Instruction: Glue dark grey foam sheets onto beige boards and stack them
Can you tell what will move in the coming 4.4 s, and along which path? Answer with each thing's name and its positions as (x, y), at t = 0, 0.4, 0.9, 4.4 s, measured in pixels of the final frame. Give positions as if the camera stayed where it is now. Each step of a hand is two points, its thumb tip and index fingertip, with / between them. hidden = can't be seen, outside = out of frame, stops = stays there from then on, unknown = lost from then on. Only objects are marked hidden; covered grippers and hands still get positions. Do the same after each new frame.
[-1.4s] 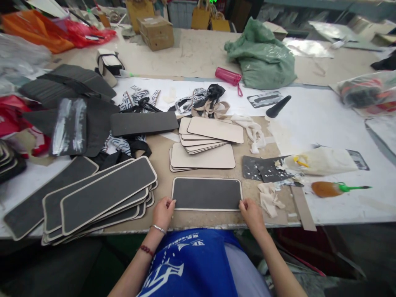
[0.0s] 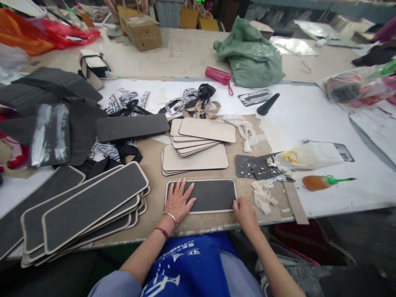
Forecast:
dark grey foam sheet: (202, 196) (97, 204) stops
beige board: (196, 158) (196, 158) (196, 158) (207, 196)
left hand: (193, 198)/(194, 184) (193, 198)/(193, 185) (191, 199)/(193, 185) (170, 200)/(169, 195)
right hand: (237, 201)/(237, 205) (198, 195)/(202, 179) (215, 193)/(222, 175) unknown

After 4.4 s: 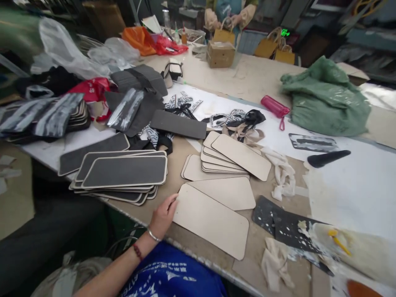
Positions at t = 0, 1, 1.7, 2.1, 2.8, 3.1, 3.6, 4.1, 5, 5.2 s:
dark grey foam sheet: hidden (228, 225) (209, 219) (208, 218) (209, 220) (209, 220) (209, 219) (211, 221) (209, 217) (210, 218)
left hand: (176, 202)/(177, 197) (175, 190)/(177, 194) (173, 210)/(169, 218) (175, 210)/(170, 217) (174, 209)/(170, 217) (174, 209)/(169, 217) (177, 208)/(174, 207) (199, 221)/(205, 204) (199, 221)/(205, 204) (197, 219)/(205, 204)

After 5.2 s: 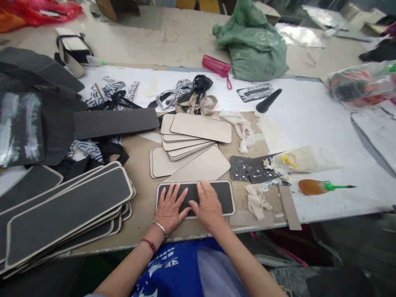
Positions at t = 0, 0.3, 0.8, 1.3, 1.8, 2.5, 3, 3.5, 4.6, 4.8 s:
dark grey foam sheet: (194, 200) (194, 200) (194, 200) (194, 200) (194, 200) (194, 200) (196, 202) (192, 204) (174, 188) (176, 191)
beige board: (194, 200) (194, 200) (194, 200) (194, 200) (194, 200) (194, 200) (196, 203) (192, 205) (175, 189) (176, 192)
beige board: (201, 167) (201, 167) (201, 167) (208, 166) (213, 164) (192, 157) (198, 156) stops
left hand: (186, 207)/(187, 190) (186, 207)/(187, 190) (188, 209)/(188, 189) (190, 210)/(186, 189) (189, 211)/(186, 191) (187, 208)/(183, 188) (159, 204)/(159, 196) (160, 200)/(160, 201) (164, 198)/(171, 188) (165, 196)/(170, 189)
right hand: (194, 201)/(200, 187) (188, 207)/(190, 186) (212, 194)/(215, 176) (176, 177)/(176, 174) (179, 175)/(176, 179) (199, 155)/(201, 150) (227, 198)/(231, 198) unknown

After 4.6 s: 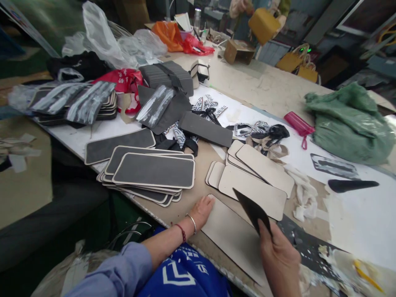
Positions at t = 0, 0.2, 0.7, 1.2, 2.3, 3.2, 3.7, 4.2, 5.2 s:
dark grey foam sheet: (254, 212) (272, 220) (235, 238) (235, 238) (239, 240) (221, 223) (218, 222) (218, 222) (211, 211)
beige board: (253, 213) (272, 221) (235, 239) (235, 239) (239, 241) (221, 223) (218, 223) (218, 223) (211, 212)
beige board: (235, 238) (236, 238) (237, 250) stops
left hand: (208, 206)/(215, 201) (213, 205)/(217, 202) (213, 218)/(211, 215) (216, 218)/(212, 214) (230, 224)/(220, 219) (194, 214)/(193, 210) (194, 212)/(192, 211) (194, 212)/(192, 211) (169, 192)/(170, 193)
right hand: (261, 224)/(259, 217) (276, 241)/(273, 223) (231, 253)/(235, 240) (276, 268)/(271, 268) (245, 245)/(247, 233) (256, 238)/(251, 242) (254, 239)/(250, 244) (255, 233)/(252, 240) unknown

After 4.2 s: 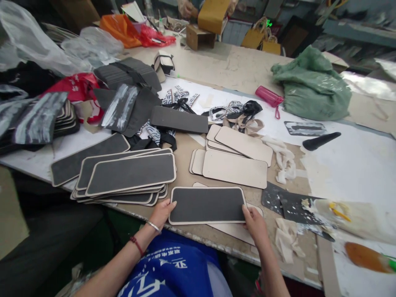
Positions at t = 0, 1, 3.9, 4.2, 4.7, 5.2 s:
dark grey foam sheet: (207, 205) (197, 196) (116, 168) stops
beige board: (207, 206) (197, 197) (116, 169) stops
dark grey foam sheet: (120, 107) (120, 107) (186, 120) (226, 174) (236, 205) (228, 208)
left hand: (180, 202)/(180, 203) (142, 188)/(146, 190) (158, 180)/(171, 180) (179, 165)/(179, 174) (209, 182)/(204, 185) (203, 192)/(195, 199)

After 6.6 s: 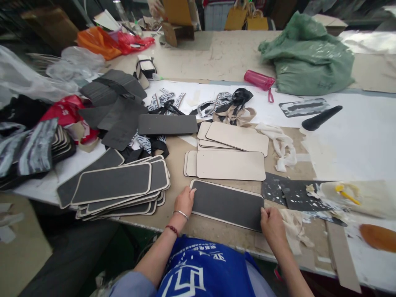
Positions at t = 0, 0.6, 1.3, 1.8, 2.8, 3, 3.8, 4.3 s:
left hand: (193, 190)/(191, 194) (192, 190)/(191, 194) (193, 191)/(191, 195) (192, 191)/(191, 193) (208, 203)/(210, 190) (215, 205)/(217, 191) (213, 205)/(216, 190) (216, 206)/(217, 190)
right hand: (262, 209)/(265, 215) (261, 207)/(261, 211) (261, 207)/(261, 211) (261, 207)/(261, 211) (260, 208)/(261, 210) (261, 209)/(262, 211) (239, 204)/(248, 189) (251, 204)/(258, 192)

